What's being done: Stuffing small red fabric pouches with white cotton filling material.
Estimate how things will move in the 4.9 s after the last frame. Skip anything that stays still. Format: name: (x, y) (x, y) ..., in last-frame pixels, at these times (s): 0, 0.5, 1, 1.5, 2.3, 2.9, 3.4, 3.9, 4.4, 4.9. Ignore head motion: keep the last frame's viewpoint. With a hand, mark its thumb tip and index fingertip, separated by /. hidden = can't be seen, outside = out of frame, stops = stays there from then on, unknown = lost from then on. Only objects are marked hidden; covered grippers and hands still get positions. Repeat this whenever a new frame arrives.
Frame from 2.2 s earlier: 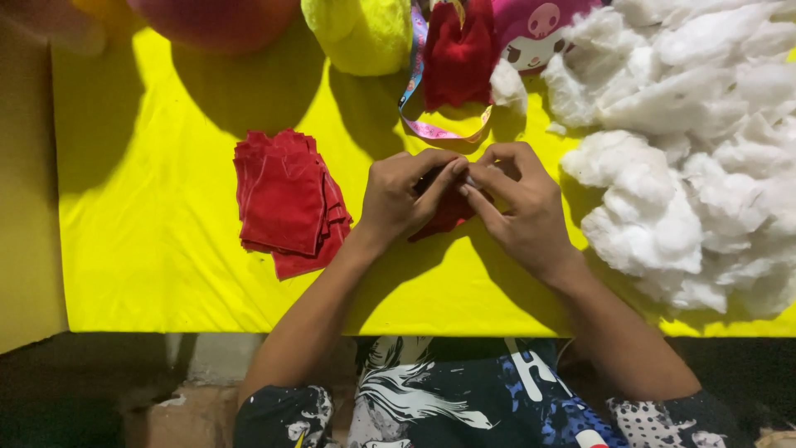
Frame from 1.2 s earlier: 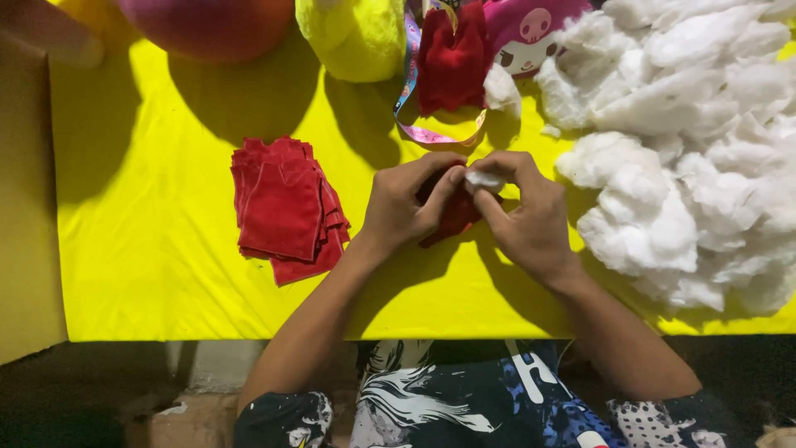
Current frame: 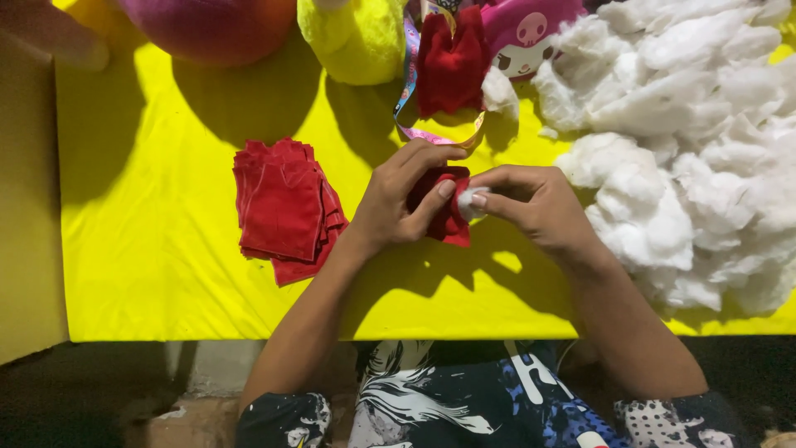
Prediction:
small red fabric pouch: (443, 204) (455, 162) (471, 150) (453, 151) (469, 155) (455, 211) (443, 198) (437, 189) (443, 190) (451, 195)
small white cotton wad: (471, 203) (480, 189) (496, 183) hidden hidden (495, 196) (478, 184) (468, 175) hidden hidden
left hand: (455, 181)/(470, 151) (465, 185)/(463, 183) (469, 182)/(466, 187) (478, 189)/(474, 190) (473, 189)/(476, 177) (466, 223)/(473, 185) (456, 206)/(463, 173) (454, 195)/(459, 158) (457, 203)/(465, 159) (458, 205)/(469, 164)
right hand: (475, 204)/(466, 192) (481, 190)/(493, 179) (486, 178)/(498, 163) (487, 179)/(484, 173) (490, 172)/(497, 174) (485, 201)/(481, 191) (478, 199)/(491, 177) (458, 195)/(465, 169) (465, 185)/(470, 170) (482, 179)/(473, 185)

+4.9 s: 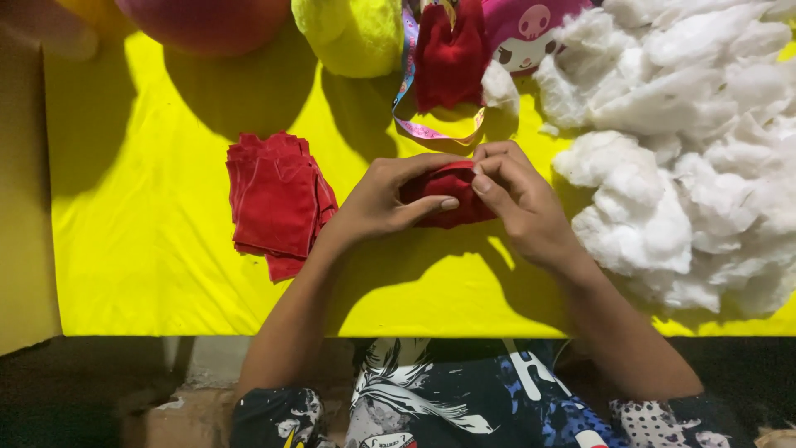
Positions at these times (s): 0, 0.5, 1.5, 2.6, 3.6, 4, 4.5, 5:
small red fabric pouch: (448, 193) (443, 198) (445, 203) (452, 214) (452, 173) (449, 180) stops
left hand: (454, 203)/(466, 161) (459, 207)/(471, 166) (454, 174)/(461, 173) (455, 186)/(453, 183) (459, 194)/(451, 147) (455, 196)/(457, 152) (461, 196)/(463, 160) (460, 189)/(465, 161)
right hand: (479, 177)/(470, 183) (464, 191)/(465, 185) (450, 203)/(448, 211) (450, 229)/(447, 220) (476, 177)/(476, 162) (465, 192)/(461, 175) (469, 185)/(477, 159) (466, 191)/(460, 166)

